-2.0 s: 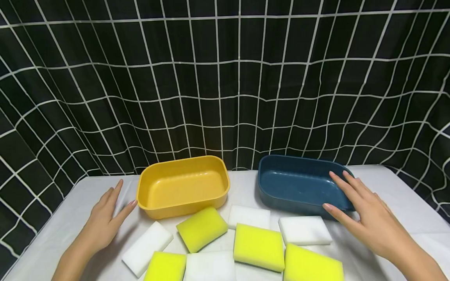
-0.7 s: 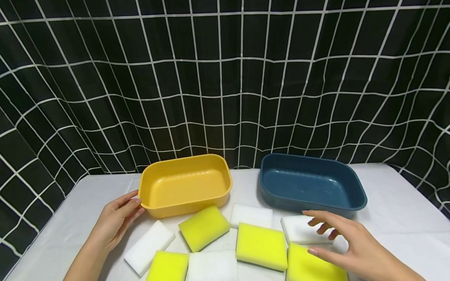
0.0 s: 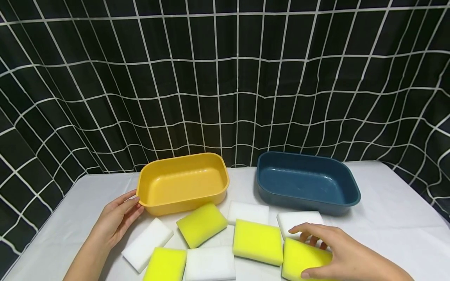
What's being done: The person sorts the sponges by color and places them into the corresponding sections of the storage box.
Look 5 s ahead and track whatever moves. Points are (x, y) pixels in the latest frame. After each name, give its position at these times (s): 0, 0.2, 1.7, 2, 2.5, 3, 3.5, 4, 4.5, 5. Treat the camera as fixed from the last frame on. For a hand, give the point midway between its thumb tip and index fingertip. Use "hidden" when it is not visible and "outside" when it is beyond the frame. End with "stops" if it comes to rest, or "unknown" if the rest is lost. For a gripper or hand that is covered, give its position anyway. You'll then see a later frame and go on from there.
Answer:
yellow sponge: (309, 261) (310, 262) (317, 257) (316, 252) (308, 242) (292, 228) (279, 216) (264, 206) (253, 202) (243, 194)
right hand: (298, 241) (297, 244) (303, 242) (302, 237) (293, 224) (282, 211) (270, 202) (259, 193) (250, 189) (243, 183)

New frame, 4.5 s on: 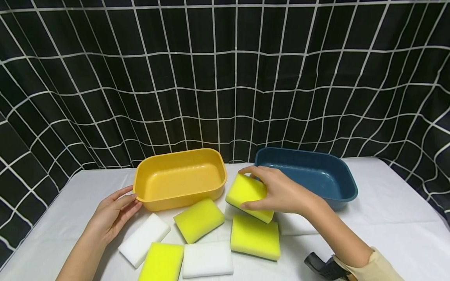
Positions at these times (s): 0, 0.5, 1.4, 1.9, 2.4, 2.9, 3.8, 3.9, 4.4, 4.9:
yellow sponge: (251, 197) (241, 190) (223, 177) (216, 172) (208, 170) (203, 168) (200, 165) (200, 165) (201, 175) (201, 175)
right hand: (248, 185) (241, 179) (228, 166) (221, 162) (215, 160) (210, 159) (209, 153) (209, 153) (210, 152) (213, 151)

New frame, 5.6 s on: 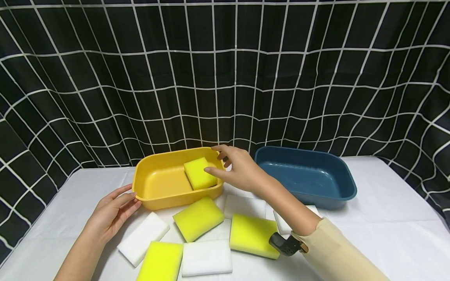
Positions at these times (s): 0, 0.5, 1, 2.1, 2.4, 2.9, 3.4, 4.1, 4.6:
right hand: (221, 158) (229, 167) (240, 178) (253, 199) (253, 205) (252, 217) (254, 226) (255, 225) (257, 222)

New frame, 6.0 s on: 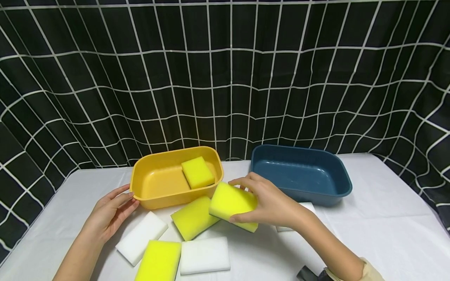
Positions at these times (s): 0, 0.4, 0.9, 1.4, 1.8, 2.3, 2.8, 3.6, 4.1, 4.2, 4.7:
yellow sponge: (234, 207) (227, 200) (218, 193) (208, 186) (200, 183) (190, 176) (180, 172) (166, 169) (167, 168) (166, 169) (166, 179)
right hand: (238, 197) (233, 192) (226, 183) (217, 177) (211, 174) (203, 167) (193, 163) (183, 161) stops

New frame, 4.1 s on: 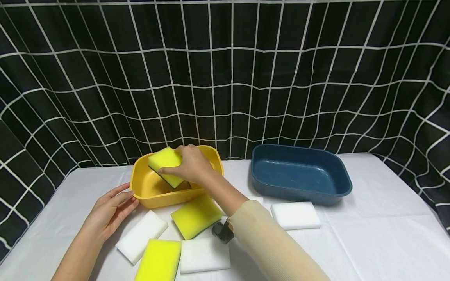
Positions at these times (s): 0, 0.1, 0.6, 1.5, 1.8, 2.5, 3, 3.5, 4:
yellow sponge: (167, 167) (166, 168) (166, 178) stops
right hand: (184, 159) (183, 159) (183, 157) (195, 164) (197, 172) (201, 186) (203, 192) (204, 197) (204, 204)

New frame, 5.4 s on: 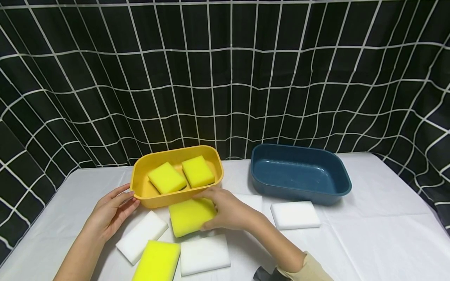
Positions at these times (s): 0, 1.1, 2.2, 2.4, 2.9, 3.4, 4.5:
yellow sponge: (193, 216) (192, 207) (191, 177) (190, 170) (190, 162) (190, 156) (196, 162)
right hand: (210, 206) (211, 199) (208, 173) (207, 167) (206, 159) (207, 153) (212, 150)

